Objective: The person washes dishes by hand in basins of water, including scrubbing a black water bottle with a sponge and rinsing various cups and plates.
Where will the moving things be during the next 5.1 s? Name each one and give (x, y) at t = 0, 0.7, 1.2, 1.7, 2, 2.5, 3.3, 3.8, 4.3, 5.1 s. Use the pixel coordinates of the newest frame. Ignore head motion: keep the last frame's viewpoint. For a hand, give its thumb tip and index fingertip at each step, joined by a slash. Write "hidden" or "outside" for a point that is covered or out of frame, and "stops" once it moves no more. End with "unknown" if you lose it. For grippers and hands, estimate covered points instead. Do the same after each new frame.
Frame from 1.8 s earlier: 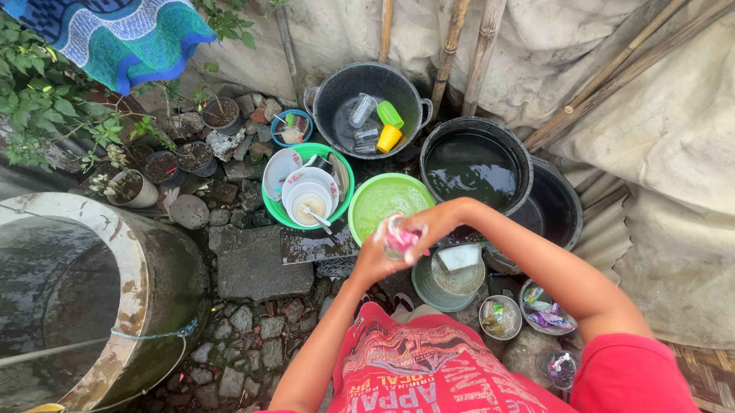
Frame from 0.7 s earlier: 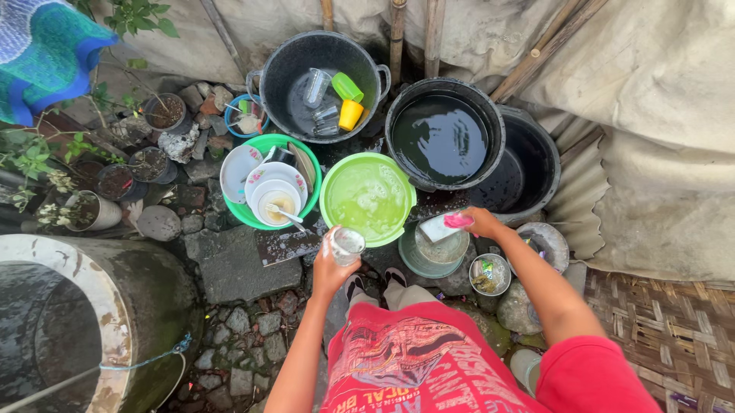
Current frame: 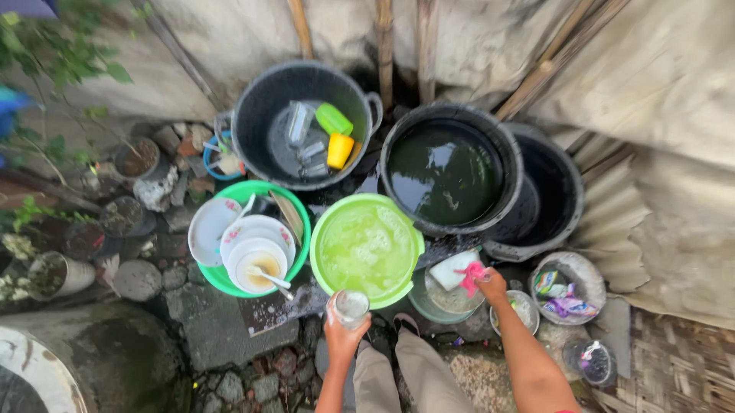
clear drinking glass: (350, 307) (324, 304) (298, 313) (306, 327) (310, 315) (304, 312) (317, 318) (346, 282) (370, 272) (357, 270)
pink sponge: (472, 276) (458, 282) stops
left hand: (369, 315)/(341, 292) (339, 305)/(315, 290) (313, 316)/(293, 302) (310, 317)/(296, 312) (299, 306)/(309, 304) (314, 307)/(304, 301) (310, 304)/(321, 301) (352, 291)/(341, 272) (352, 280)/(365, 259) (353, 280)/(350, 255)
right hand: (470, 277)/(477, 272) (380, 259)/(382, 260) (333, 278)/(328, 276) (357, 267)/(350, 271) (318, 298)/(310, 296) (353, 271)/(347, 273) (316, 302)/(310, 300) (354, 273)/(354, 278) (378, 286)/(365, 270) (358, 272)/(357, 264)

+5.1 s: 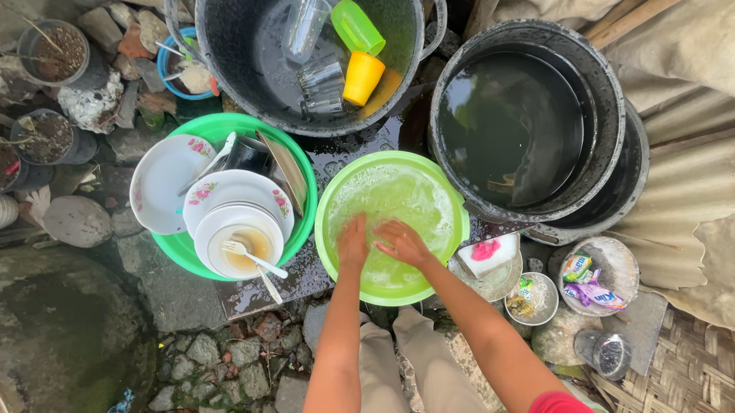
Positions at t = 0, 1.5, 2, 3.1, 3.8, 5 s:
clear drinking glass: (372, 239) (384, 239) (369, 218) (472, 150) (471, 149) (485, 143)
left hand: (363, 247)/(362, 216) (397, 245)/(379, 221) (373, 210)/(374, 208) (470, 128)/(456, 137) (463, 122)/(462, 142) (478, 125)/(473, 129)
right hand: (378, 245)/(376, 233) (407, 215)/(398, 221) (397, 227)/(380, 216) (483, 147)/(475, 145) (483, 150)/(477, 141) (508, 127)/(503, 139)

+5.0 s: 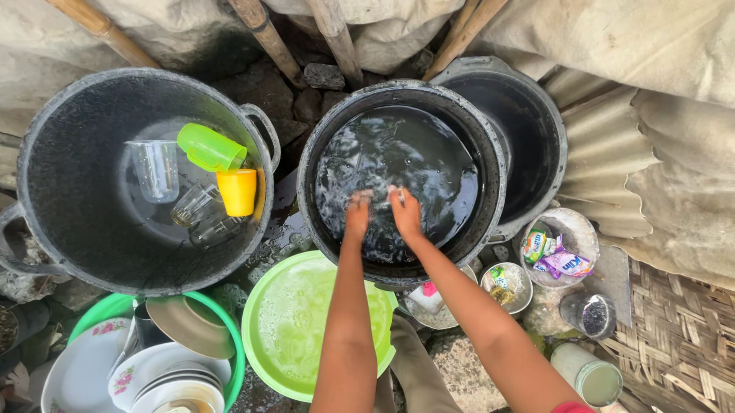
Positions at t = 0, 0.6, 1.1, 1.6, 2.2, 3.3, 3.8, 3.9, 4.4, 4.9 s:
clear drinking glass: (379, 206) (381, 210) (409, 191) (390, 222) (368, 218) (166, 201) (167, 196) (160, 201) (164, 212) (164, 212)
black water bottle: (152, 329) (152, 329) (152, 329) (152, 329) (152, 329) (152, 329) (152, 329) (152, 329) (158, 332) (104, 353)
left hand: (365, 191)/(366, 190) (369, 186)/(371, 183) (412, 214)/(395, 178) (396, 242)/(369, 211) (266, 350)/(249, 339) (258, 361)/(224, 348) (247, 374)/(229, 365) (189, 392)/(182, 386) (184, 333)/(131, 327) (132, 346)/(78, 357)
right hand: (390, 190)/(393, 198) (388, 205)/(386, 205) (412, 189)/(398, 186) (375, 249)/(399, 202) (374, 231)/(362, 224) (164, 198)/(161, 167) (168, 194)/(157, 176) (175, 199)/(147, 168) (173, 267)/(143, 246) outside

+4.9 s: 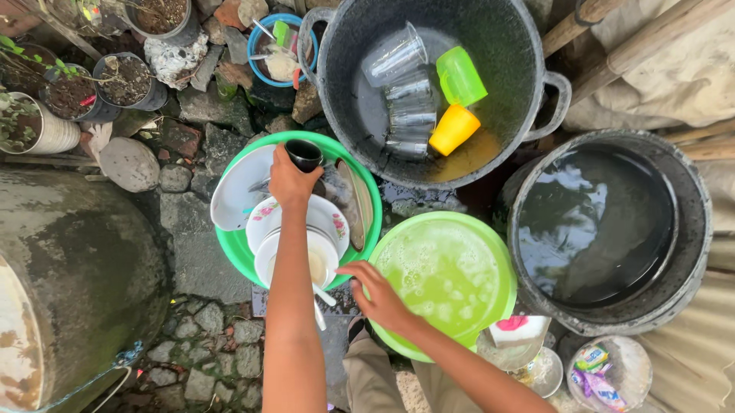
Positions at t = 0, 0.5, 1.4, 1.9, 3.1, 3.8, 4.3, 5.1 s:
black water bottle: (302, 158) (295, 158) (279, 154) (259, 163) (316, 214) (348, 232) (339, 245) (433, 393)
left hand: (322, 170)/(285, 145) (313, 165)/(275, 139) (304, 156)/(259, 131) (273, 163)/(211, 150) (269, 208)/(263, 192) (300, 220)/(320, 208) (294, 227)/(324, 213) outside/(459, 406)
right hand: (357, 285)/(342, 269) (333, 206)/(334, 207) (342, 211)/(341, 207) (340, 210)/(342, 206) (356, 238)/(375, 211) (389, 257)/(406, 230) (343, 292)/(376, 257) (452, 365)/(456, 340)

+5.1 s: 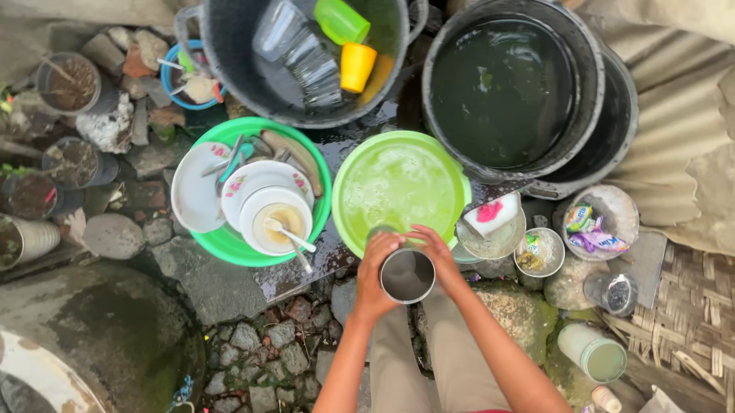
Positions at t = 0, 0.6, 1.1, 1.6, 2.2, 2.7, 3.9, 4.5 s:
pink sponge: (489, 211) (498, 213) (496, 217) (492, 219) (538, 238) outside (409, 355) (478, 364)
black water bottle: (405, 270) (380, 282) (366, 292) (382, 289) (380, 331) (406, 377) (397, 367) (381, 358)
left hand: (420, 279)/(396, 244) (398, 301)/(367, 283) (377, 309)/(342, 293) (396, 293)/(351, 279) (348, 336)/(329, 315) (333, 351)/(314, 304) (255, 373)/(313, 295) (261, 340)/(337, 287)
right hand: (421, 247)/(417, 228) (496, 210)/(507, 198) (492, 211)/(499, 206) (501, 218)/(499, 215) (550, 222)/(532, 220) outside outside outside/(455, 391)

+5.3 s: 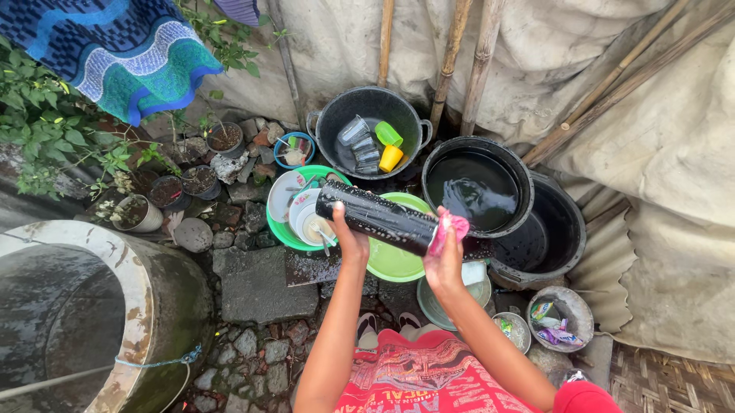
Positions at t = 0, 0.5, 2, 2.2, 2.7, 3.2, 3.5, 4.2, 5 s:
pink sponge: (449, 232) (466, 216) (410, 210) (381, 278) (389, 285) (393, 255) (445, 185) (424, 226) (440, 183)
black water bottle: (379, 218) (382, 216) (395, 224) (396, 210) (398, 214) (399, 209) (400, 211) (409, 197) (402, 235)
left hand: (338, 206)/(338, 194) (347, 226)/(322, 210) (352, 235)/(373, 223) (356, 234)/(374, 223) (362, 236)/(376, 234) (364, 232)/(379, 225) (369, 232)/(386, 223) (376, 220)/(394, 211) (360, 241)/(376, 237)
right hand: (448, 220)/(438, 209) (448, 215)/(450, 200) (398, 216)/(395, 206) (374, 271)/(368, 255) (383, 267)/(374, 254) (392, 242)/(407, 210) (443, 182)/(442, 157) (427, 194)/(403, 195) (426, 179)/(420, 183)

